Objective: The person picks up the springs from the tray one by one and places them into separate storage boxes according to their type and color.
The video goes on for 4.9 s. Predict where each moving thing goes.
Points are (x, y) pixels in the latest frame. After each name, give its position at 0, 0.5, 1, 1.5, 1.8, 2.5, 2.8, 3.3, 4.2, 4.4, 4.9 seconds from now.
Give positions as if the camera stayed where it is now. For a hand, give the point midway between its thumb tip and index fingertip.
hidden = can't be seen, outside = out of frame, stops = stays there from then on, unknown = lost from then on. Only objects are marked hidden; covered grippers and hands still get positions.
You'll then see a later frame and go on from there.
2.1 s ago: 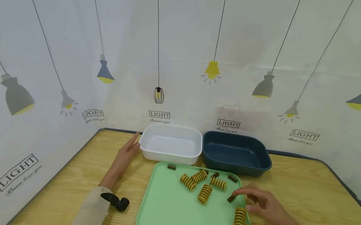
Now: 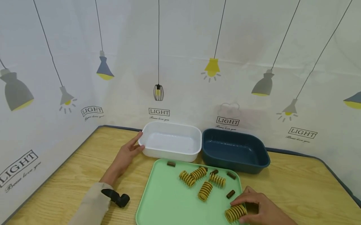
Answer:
large yellow spring: (236, 213) (236, 214) (238, 209) (239, 198) (235, 193) (222, 171) (212, 165) (199, 153) (180, 144) (177, 143) (171, 139)
right hand: (234, 204) (234, 204) (236, 200) (237, 192) (233, 186) (220, 169) (211, 163) (198, 152) (180, 143) (177, 143) (171, 138)

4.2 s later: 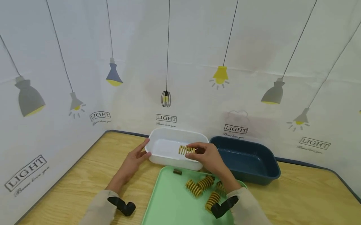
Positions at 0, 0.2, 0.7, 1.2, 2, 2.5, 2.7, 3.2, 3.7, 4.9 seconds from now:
large yellow spring: (187, 151) (184, 150) (178, 145) (173, 143) (171, 149) (171, 151) (171, 151) (171, 148) (174, 142) (174, 142)
right hand: (187, 150) (183, 149) (178, 144) (173, 142) (171, 148) (171, 150) (171, 150) (173, 145) (174, 141) (191, 145)

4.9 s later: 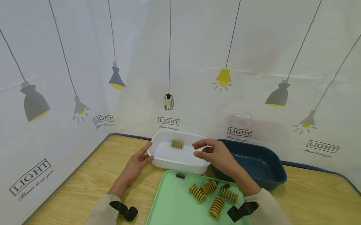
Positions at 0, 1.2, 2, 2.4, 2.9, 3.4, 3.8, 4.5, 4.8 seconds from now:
large yellow spring: (217, 208) (217, 208) (218, 209) (221, 212) (220, 217) (220, 220) (220, 220) (219, 218) (219, 213)
right hand: (193, 148) (221, 196) (218, 201) (217, 203) (215, 209) (217, 213) (218, 213) (218, 211) (217, 206)

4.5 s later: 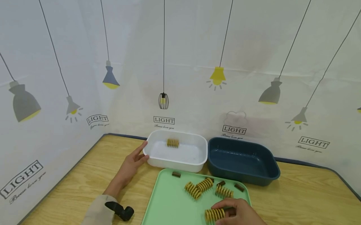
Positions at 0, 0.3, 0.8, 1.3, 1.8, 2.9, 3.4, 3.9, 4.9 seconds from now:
large yellow spring: (214, 214) (214, 209) (211, 194) (200, 176) (194, 166) (184, 150) (179, 147) (178, 150) (181, 153)
right hand: (214, 208) (213, 203) (209, 190) (199, 173) (192, 164) (182, 149) (178, 145) (177, 149) (181, 151)

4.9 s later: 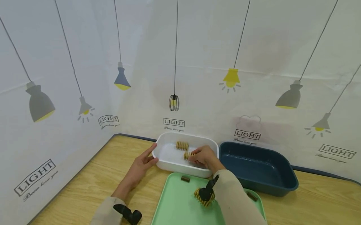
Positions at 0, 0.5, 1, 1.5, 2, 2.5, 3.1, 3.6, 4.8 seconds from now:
large yellow spring: (190, 156) (192, 153) (195, 149) stops
right hand: (190, 155) (193, 150) (196, 144) (221, 154) (239, 176) (256, 204) (256, 211) (255, 212) (249, 216)

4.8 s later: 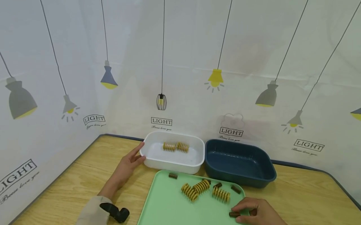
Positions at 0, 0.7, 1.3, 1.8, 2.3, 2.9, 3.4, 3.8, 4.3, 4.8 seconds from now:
small brown spring: (235, 214) (239, 200) (237, 169) (230, 159) (228, 154) (225, 157) (227, 160) (227, 161) (228, 157) (226, 155)
right hand: (233, 208) (237, 194) (234, 168) (229, 158) (225, 154) (222, 155) (224, 160) (224, 160) (225, 153) (231, 148)

